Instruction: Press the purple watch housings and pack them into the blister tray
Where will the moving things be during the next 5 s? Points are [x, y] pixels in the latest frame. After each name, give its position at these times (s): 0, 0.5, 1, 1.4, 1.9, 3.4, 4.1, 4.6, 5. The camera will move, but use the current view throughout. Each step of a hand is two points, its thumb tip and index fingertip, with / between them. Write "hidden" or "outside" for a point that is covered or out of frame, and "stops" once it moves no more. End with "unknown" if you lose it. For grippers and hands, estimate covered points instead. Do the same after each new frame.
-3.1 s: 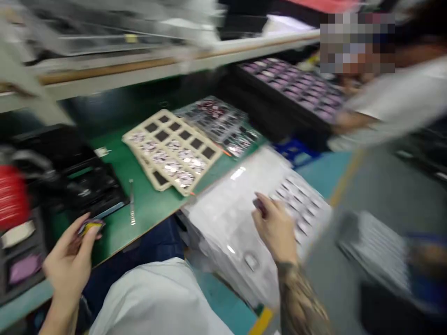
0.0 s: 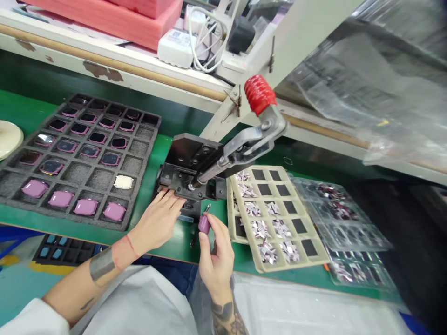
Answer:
red-handled press lever: [260, 95] [254, 141] [245, 207] [214, 207] stops
black tweezers: [207, 208] [207, 208] [207, 208] [207, 208] [205, 233] [199, 239] [208, 241] [276, 247] [203, 231]
purple watch housing: [205, 223] [170, 194] hidden hidden hidden hidden hidden hidden hidden
purple watch housing: hidden [89, 193] [98, 178] stops
purple watch housing: [51, 167] [51, 167] [51, 167] [53, 165] [36, 156] [170, 223] [168, 221] [166, 218] [167, 224]
left hand: [178, 214]/[189, 202] [93, 194]/[94, 184] [93, 177]/[97, 167] [46, 171]/[56, 164] [39, 159]/[47, 154] [176, 224]/[177, 218] [173, 224]/[173, 210] [171, 218]/[170, 209] [169, 227]/[167, 219]

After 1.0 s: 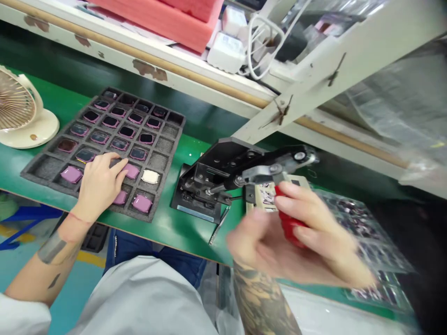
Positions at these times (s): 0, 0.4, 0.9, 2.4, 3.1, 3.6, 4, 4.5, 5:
red-handled press lever: [292, 216] [268, 213] stops
black tweezers: [219, 225] [219, 225] [229, 236] [227, 240] [237, 243] [317, 258] [227, 233] hidden hidden
purple watch housing: [85, 154] [89, 155] [80, 146] [197, 222] [195, 219] [195, 217] [195, 222] [200, 227] [202, 228]
left hand: [126, 170]/[128, 161] [84, 161]/[90, 154] [82, 149]/[88, 145] [203, 224]/[201, 217] [200, 222]/[197, 209] [200, 217]/[195, 208] [196, 225]/[192, 218] [202, 228]/[197, 222] [203, 230]/[198, 223]
right hand: [235, 202]/[239, 203] [236, 218]/[241, 208] [226, 228]/[224, 229] [213, 233]/[212, 228] [228, 241]/[225, 234] [285, 243]/[280, 236] [231, 234]/[224, 225] [263, 173]/[255, 168] [267, 178]/[260, 172]

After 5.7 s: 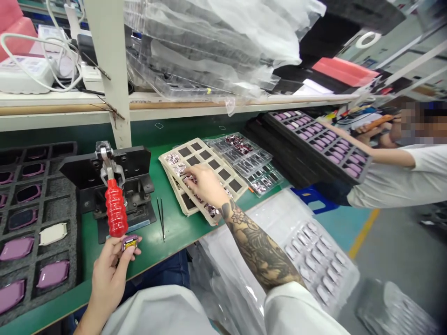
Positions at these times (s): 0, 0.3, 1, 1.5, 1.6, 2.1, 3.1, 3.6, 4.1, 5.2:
purple watch housing: [130, 244] [129, 243] [124, 271] [132, 255] [134, 251] [131, 256] [150, 258] [148, 250] [146, 243] [122, 234]
purple watch back cover: hidden hidden hidden hidden hidden hidden hidden [315, 314] [320, 319] [123, 248]
left hand: [132, 244]/[130, 241] [130, 244]/[128, 239] [122, 270]/[129, 278] [137, 256]/[141, 259] [137, 253]/[139, 257] [140, 253]/[139, 263] [155, 258]/[154, 266] unknown
right hand: [188, 179]/[183, 176] [195, 175]/[194, 172] [128, 255]/[127, 257] [144, 228]/[144, 235] [140, 233]/[140, 238] [133, 245]/[132, 248] [155, 269]/[148, 250] [316, 316]/[305, 297] [325, 328]/[309, 304] [133, 248]/[122, 244]

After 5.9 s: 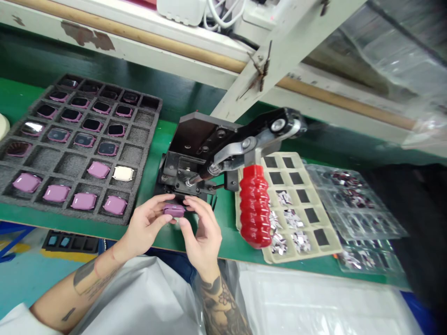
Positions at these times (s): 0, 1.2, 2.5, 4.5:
red-handled press lever: [255, 207] outside [244, 199] [244, 199]
purple watch housing: [173, 210] [166, 219] [200, 211] hidden
purple watch housing: [18, 148] [18, 148] [18, 148] [66, 174]
left hand: [173, 213]/[175, 198] [174, 232]/[171, 212] [177, 195]/[185, 188] [68, 176]/[63, 156]
right hand: [181, 215]/[183, 201] [196, 196]/[194, 181] [199, 221]/[202, 202] [216, 219]/[208, 210]

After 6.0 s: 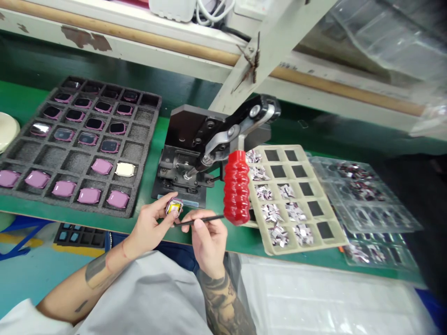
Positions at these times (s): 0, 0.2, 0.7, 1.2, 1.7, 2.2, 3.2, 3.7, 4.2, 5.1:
black tweezers: [201, 220] [218, 215] [301, 220] [207, 212] stops
purple watch housing: [174, 208] [172, 206] [174, 206] [173, 209] [176, 213] [183, 219] [176, 222] hidden hidden [174, 208]
purple watch back cover: hidden hidden hidden hidden hidden hidden hidden hidden outside [175, 206]
left hand: [178, 212]/[178, 194] [177, 211]/[177, 193] [173, 208]/[175, 194] [171, 211]/[171, 193] [176, 215]/[176, 209] [183, 221]/[185, 221] [178, 223]/[180, 222] unknown
right hand: [198, 218]/[195, 216] [209, 216]/[211, 209] [282, 211]/[289, 205] [273, 195]/[266, 188] [278, 202]/[272, 198] [199, 220]/[195, 221] [183, 228]/[189, 222] outside outside [182, 211]/[183, 196]

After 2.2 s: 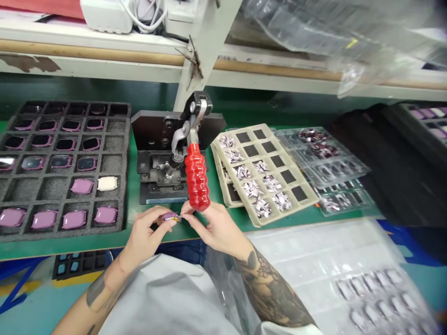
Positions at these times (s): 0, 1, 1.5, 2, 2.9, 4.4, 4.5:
red-handled press lever: [197, 177] [197, 177] [197, 177] [197, 177] [197, 177] hidden [282, 14]
purple watch housing: [170, 218] [163, 222] hidden hidden [163, 209] [163, 210] [159, 212]
purple watch back cover: hidden hidden hidden outside [162, 207] hidden hidden
right hand: [186, 214]/[183, 216] [172, 226]/[178, 219] outside outside [170, 210]/[167, 196] unknown

